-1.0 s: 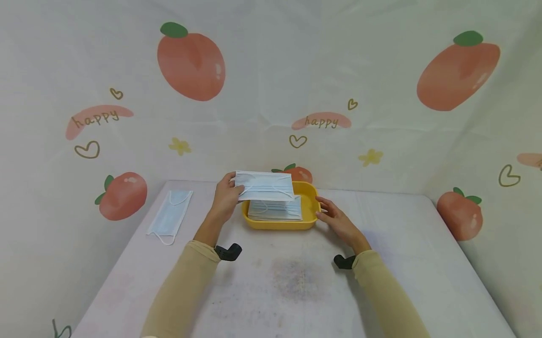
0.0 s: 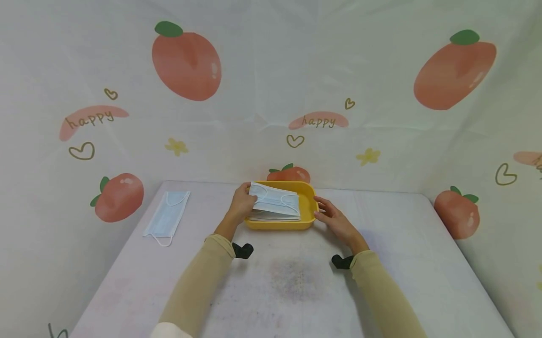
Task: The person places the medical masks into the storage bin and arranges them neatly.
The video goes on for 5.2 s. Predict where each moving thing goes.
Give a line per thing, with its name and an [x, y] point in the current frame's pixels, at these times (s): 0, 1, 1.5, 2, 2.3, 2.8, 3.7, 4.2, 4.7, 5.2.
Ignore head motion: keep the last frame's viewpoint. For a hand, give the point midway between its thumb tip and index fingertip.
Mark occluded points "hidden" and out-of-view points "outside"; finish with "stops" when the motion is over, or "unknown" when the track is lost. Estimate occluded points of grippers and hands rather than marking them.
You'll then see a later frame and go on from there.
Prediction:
left hand: [252, 190] [248, 184] [246, 186] [235, 191] unknown

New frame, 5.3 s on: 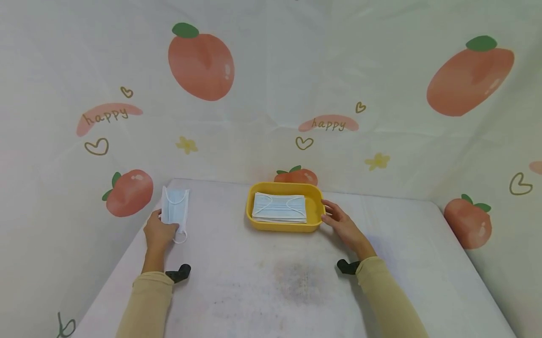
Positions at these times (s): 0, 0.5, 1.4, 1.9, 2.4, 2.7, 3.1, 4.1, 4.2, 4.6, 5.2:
light blue medical mask: [174, 210] [179, 206] [194, 193] [206, 185] [227, 180] [240, 181] [255, 182] [278, 192] [278, 194] [282, 199] [282, 202]
left hand: [163, 220] [162, 212] [167, 195] [180, 186] [203, 180] [217, 180] [232, 179] [257, 187] [258, 188] [261, 192] [259, 194]

